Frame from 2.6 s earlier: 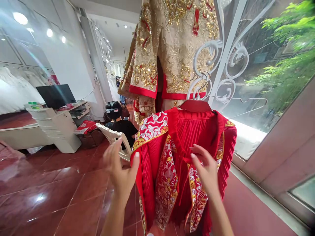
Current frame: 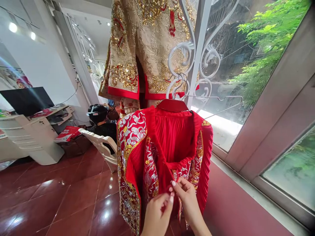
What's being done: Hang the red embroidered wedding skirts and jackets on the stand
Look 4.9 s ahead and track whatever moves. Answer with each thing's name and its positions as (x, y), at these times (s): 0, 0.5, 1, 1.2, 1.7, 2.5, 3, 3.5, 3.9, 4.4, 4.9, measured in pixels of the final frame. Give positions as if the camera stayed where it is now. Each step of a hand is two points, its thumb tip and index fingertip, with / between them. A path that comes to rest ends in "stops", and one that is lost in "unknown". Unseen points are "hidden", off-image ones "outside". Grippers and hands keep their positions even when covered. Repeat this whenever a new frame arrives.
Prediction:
red pleated embroidered skirt: (165, 164) (165, 162) (167, 161) (166, 160) (164, 162) (163, 153) (163, 158) (164, 163) (165, 162) (165, 165) (169, 174)
left hand: (170, 196)/(174, 202) (170, 198)/(174, 205) (183, 167)/(184, 173) (178, 187)/(166, 194) (169, 194)/(169, 196) (146, 182)/(142, 196) unknown
right hand: (172, 182)/(174, 188) (177, 187)/(179, 193) (175, 198)/(178, 209) (179, 197)/(179, 205) (175, 190)/(175, 195) (173, 187)/(171, 188) (194, 168)/(203, 184) (209, 153)/(211, 164) (184, 149)/(184, 144) (182, 147)/(181, 148) (193, 151)/(191, 151)

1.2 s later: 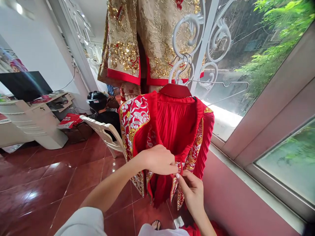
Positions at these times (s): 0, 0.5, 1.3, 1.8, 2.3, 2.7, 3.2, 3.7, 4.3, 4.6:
red pleated embroidered skirt: (166, 144) (164, 146) (163, 139) (164, 142) (164, 148) (165, 147) (165, 150) (168, 155) (170, 155) (168, 158)
left hand: (176, 168)/(165, 173) (167, 174)/(167, 175) (146, 163)/(142, 175) unknown
right hand: (177, 177)/(177, 183) (174, 170)/(173, 175) (171, 169)/(169, 170) (193, 152)/(200, 166) (208, 140)/(209, 150) (184, 136)/(184, 131) (182, 133)/(181, 135) (193, 135)/(191, 136) (203, 129)/(198, 133) (188, 108)/(182, 104)

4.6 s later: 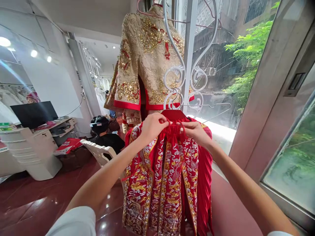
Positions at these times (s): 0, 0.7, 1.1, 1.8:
red pleated embroidered skirt: (167, 178) (169, 175) (167, 172) (169, 176)
left hand: (168, 122)/(166, 124) (173, 131)/(174, 132) (157, 132)/(157, 133) (169, 127)/(168, 127)
right hand: (181, 129)/(176, 125) (177, 129)/(177, 132) (184, 136)/(187, 141) (184, 133)/(188, 136)

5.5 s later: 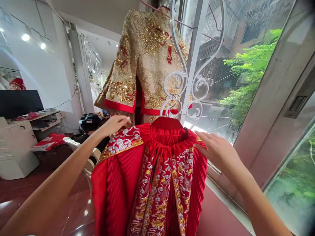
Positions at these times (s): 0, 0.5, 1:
left hand: (142, 125)/(143, 121) (148, 124)/(151, 125) (151, 125)/(148, 131)
right hand: (196, 148)/(191, 136) (198, 139)/(194, 132) (203, 128)/(199, 134)

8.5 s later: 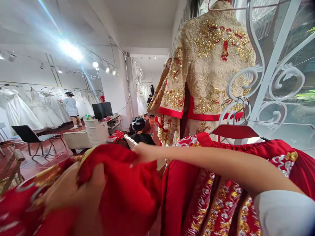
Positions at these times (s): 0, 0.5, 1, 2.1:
red pleated embroidered skirt: (229, 193) (229, 193) (229, 193) (211, 183)
red embroidered jacket: (98, 190) (167, 141) (182, 191) (150, 156)
right hand: (134, 162)/(135, 160) (188, 108)/(182, 111) (202, 120)/(198, 124) (258, 146)/(258, 161)

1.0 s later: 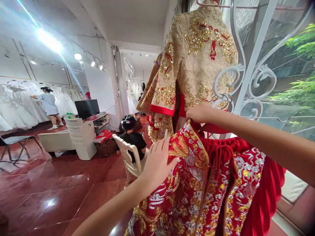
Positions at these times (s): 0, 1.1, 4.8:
red pleated embroidered skirt: (229, 190) (210, 173) (221, 188)
red embroidered jacket: (172, 187) (139, 153) hidden
left hand: (178, 159)/(176, 143) (154, 122)/(158, 122) unknown
right hand: (192, 117)/(188, 121) (241, 140)/(240, 153) unknown

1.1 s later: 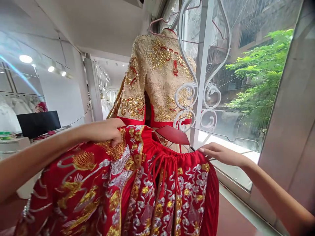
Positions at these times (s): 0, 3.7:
red pleated embroidered skirt: (170, 193) (186, 205)

